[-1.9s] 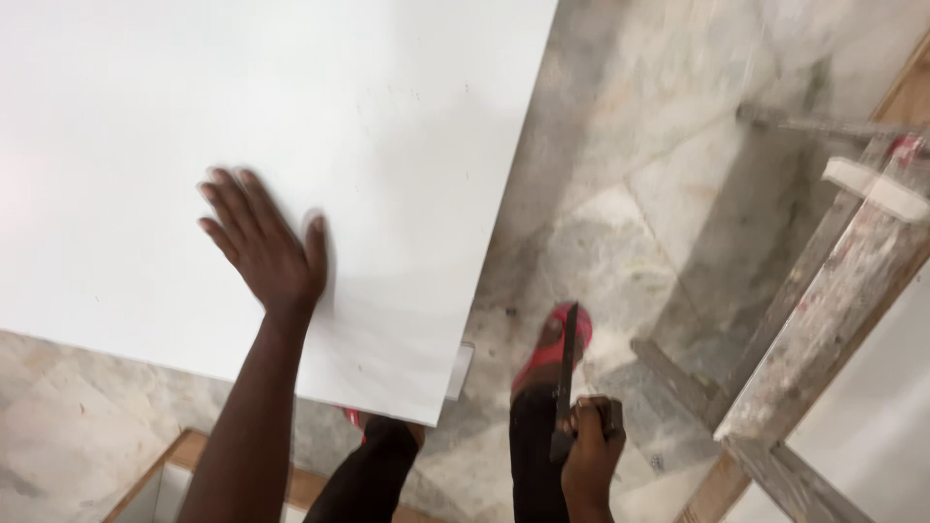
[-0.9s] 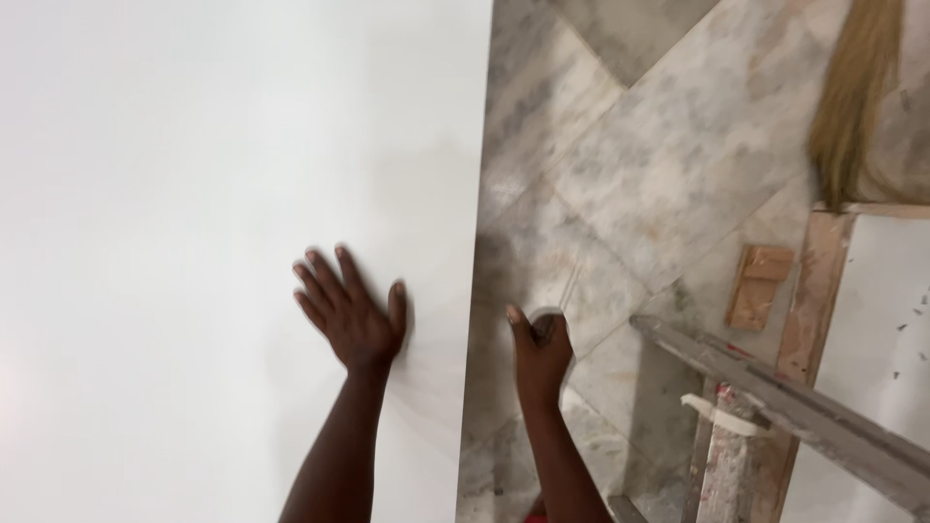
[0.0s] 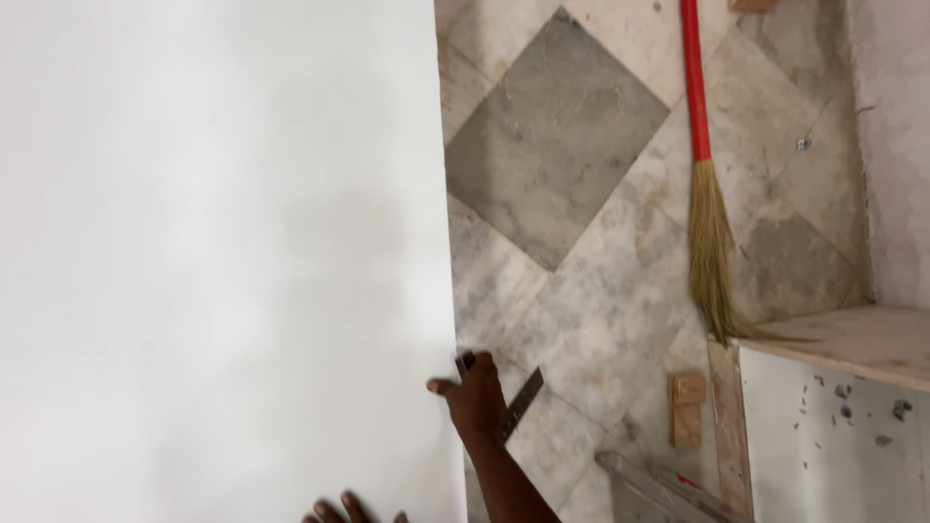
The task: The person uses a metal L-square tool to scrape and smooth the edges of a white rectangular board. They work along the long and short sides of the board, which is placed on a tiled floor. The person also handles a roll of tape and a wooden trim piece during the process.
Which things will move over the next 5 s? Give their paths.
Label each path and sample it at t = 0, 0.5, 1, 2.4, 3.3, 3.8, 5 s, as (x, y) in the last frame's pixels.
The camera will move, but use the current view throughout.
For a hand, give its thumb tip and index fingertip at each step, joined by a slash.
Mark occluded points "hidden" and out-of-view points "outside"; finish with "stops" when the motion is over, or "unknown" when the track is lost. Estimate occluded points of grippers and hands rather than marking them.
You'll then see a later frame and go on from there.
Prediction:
metal L-square: (513, 414) (518, 413) (527, 394) (614, 184) (698, 142) (686, 143) (698, 147)
left hand: (391, 434)/(346, 408) (424, 160)/(399, 113) (445, 99)/(415, 57) (439, 145)/(447, 121) (443, 216)/(458, 204) (438, 242)/(452, 210) (441, 271)/(461, 241)
right hand: (429, 395)/(471, 373) (428, 382)/(475, 369) (428, 378)/(472, 366) (606, 188)/(602, 194) (680, 161)/(681, 150) (670, 151)/(672, 152) (684, 150)/(686, 153)

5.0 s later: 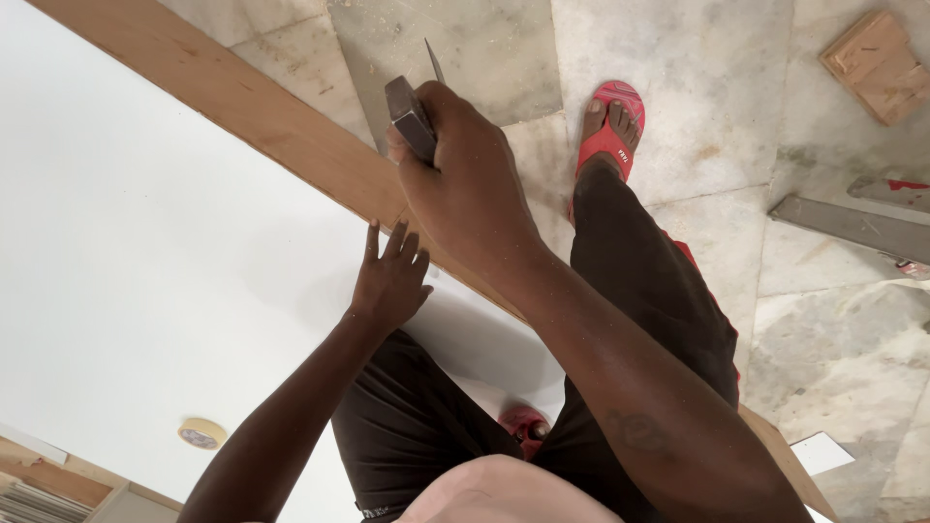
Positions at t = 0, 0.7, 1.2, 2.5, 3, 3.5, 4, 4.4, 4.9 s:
metal L-square: (413, 113) (418, 110) (422, 111) (391, 104) (393, 102) (396, 104) (396, 101) (394, 101) (409, 97)
left hand: (429, 293)/(422, 252) (420, 287)/(416, 248) (427, 285)/(433, 242) (226, 152)/(248, 142) (262, 185)/(293, 170) (324, 210)/(317, 195) (351, 240)/(350, 207) (362, 256)/(355, 217) (424, 294)/(423, 250)
right hand: (401, 144)/(407, 144) (403, 127)/(426, 138) (399, 127)/(420, 125) (393, 149)/(387, 141) (394, 145)/(386, 137) (390, 141)/(390, 141) (379, 125)/(401, 142) (374, 122)/(397, 135) (388, 111)/(411, 126)

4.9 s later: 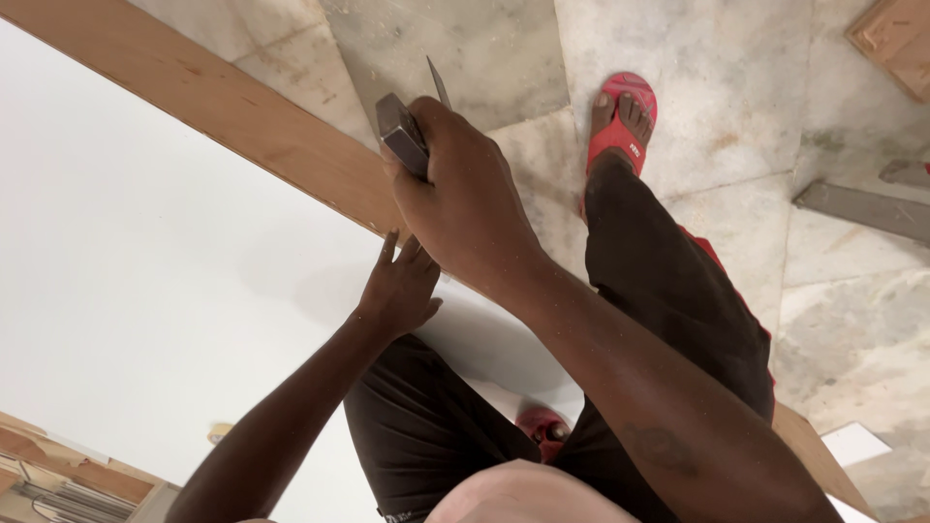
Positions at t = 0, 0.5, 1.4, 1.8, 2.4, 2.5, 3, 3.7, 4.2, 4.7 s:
metal L-square: (403, 129) (432, 125) (475, 128) (475, 131) (505, 140) (501, 131) (453, 192) (260, 194) (247, 167) (210, 212)
left hand: (436, 305)/(433, 261) (476, 320)/(474, 289) (533, 344)/(534, 313) (545, 358)/(553, 327) (547, 346)/(574, 334) (555, 364)/(587, 342) (511, 308)/(521, 270) (205, 155)/(204, 123) (206, 157)/(208, 136) (288, 206)/(248, 182)
right hand: (382, 146)/(407, 157) (420, 148)/(438, 153) (457, 153)/(462, 155) (454, 154)/(459, 155) (479, 154)/(476, 160) (481, 150)/(478, 156) (435, 166)/(436, 148) (305, 238)/(303, 230) (291, 215)/(287, 203) (267, 252)/(263, 245)

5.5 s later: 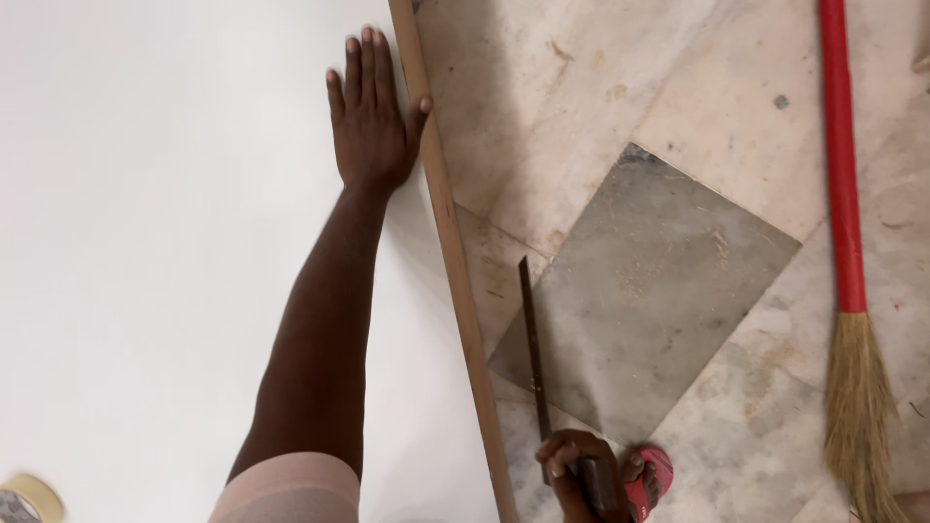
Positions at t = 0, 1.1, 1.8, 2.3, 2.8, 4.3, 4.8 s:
metal L-square: (538, 378) (531, 93) outside outside outside outside outside
left hand: (430, 92)/(378, 35) (401, 12)/outside (390, 18)/outside outside outside outside outside
right hand: (553, 461)/(563, 459) (543, 150)/(550, 143) outside outside outside outside outside

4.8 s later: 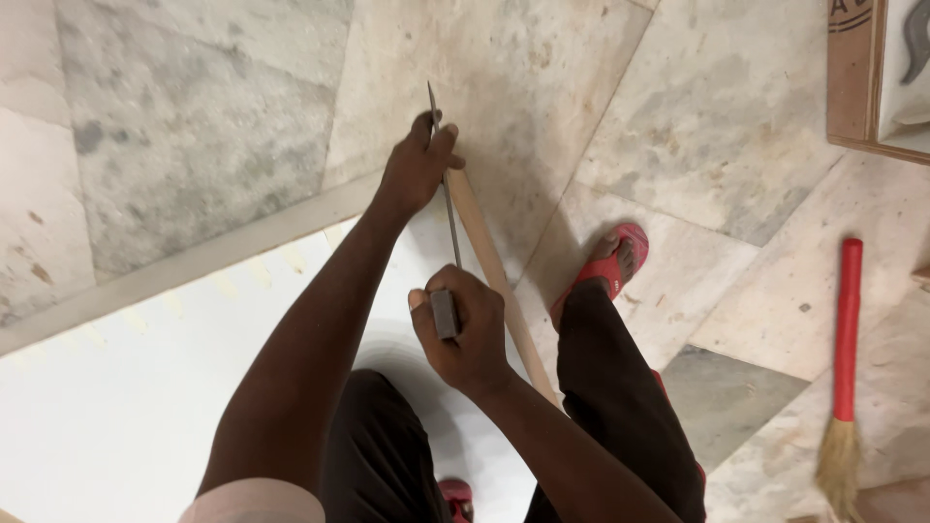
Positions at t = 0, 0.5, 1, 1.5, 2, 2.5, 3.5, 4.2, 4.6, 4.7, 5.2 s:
metal L-square: (455, 241) (458, 233) (466, 236) (483, 239) (490, 252) (494, 303) (518, 314) (523, 342) (526, 359) (533, 354) (538, 378)
left hand: (447, 124)/(434, 114) (453, 132)/(434, 131) (470, 128)/(427, 80) (450, 243)/(476, 184) (454, 259)/(489, 199) (455, 305)/(493, 242) (466, 314)/(514, 264) (478, 349)/(516, 293) (465, 379)/(512, 309) (471, 366)/(522, 306) (480, 384)/(532, 329)
right hand: (415, 292)/(433, 307) (426, 282)/(444, 298) (428, 293)/(447, 304) (447, 281)/(464, 289) (449, 286)/(466, 294) (458, 344)/(474, 349) (478, 362)/(495, 367) (485, 396)/(500, 402) (501, 414)/(516, 420) (501, 410)/(517, 415) (510, 427)/(524, 429)

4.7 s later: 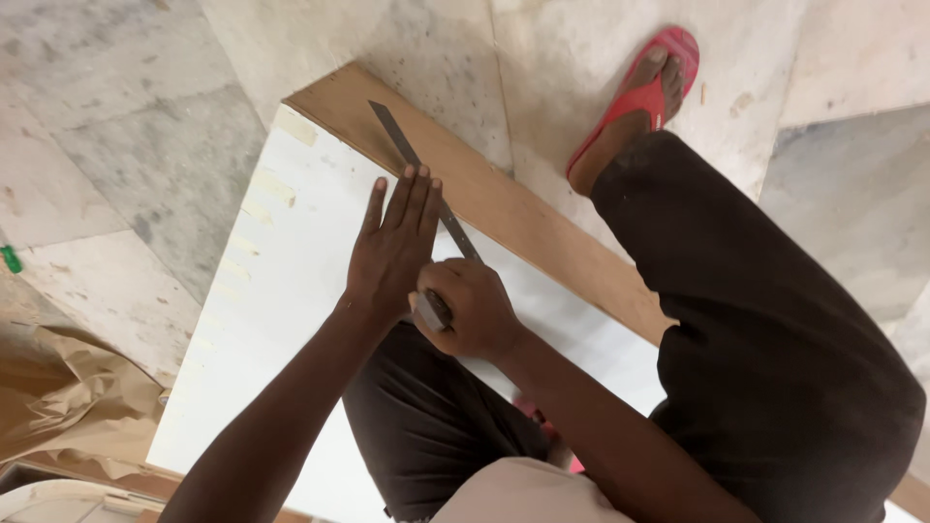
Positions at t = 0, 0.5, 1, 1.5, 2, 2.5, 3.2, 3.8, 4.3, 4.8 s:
metal L-square: (453, 230) (476, 253) (503, 247) (507, 253) (516, 284) (524, 283) (517, 265) (489, 324) (499, 349) (505, 355)
left hand: (419, 272)/(428, 185) (439, 286)/(453, 204) (462, 289)/(478, 220) (478, 286)/(492, 214) (482, 317)/(502, 243) (495, 290)/(506, 243) (513, 284)/(486, 225) (498, 290)/(405, 232) (487, 250)/(398, 235) (496, 244)/(406, 233)
right hand: (412, 299)/(432, 297) (439, 313)/(457, 310) (469, 330)/(485, 328) (476, 315)/(496, 316) (487, 357)/(505, 354) (488, 360)/(506, 360) (470, 341)/(490, 343) (523, 347)/(530, 359) (524, 367)/(536, 373) (528, 361)/(541, 369)

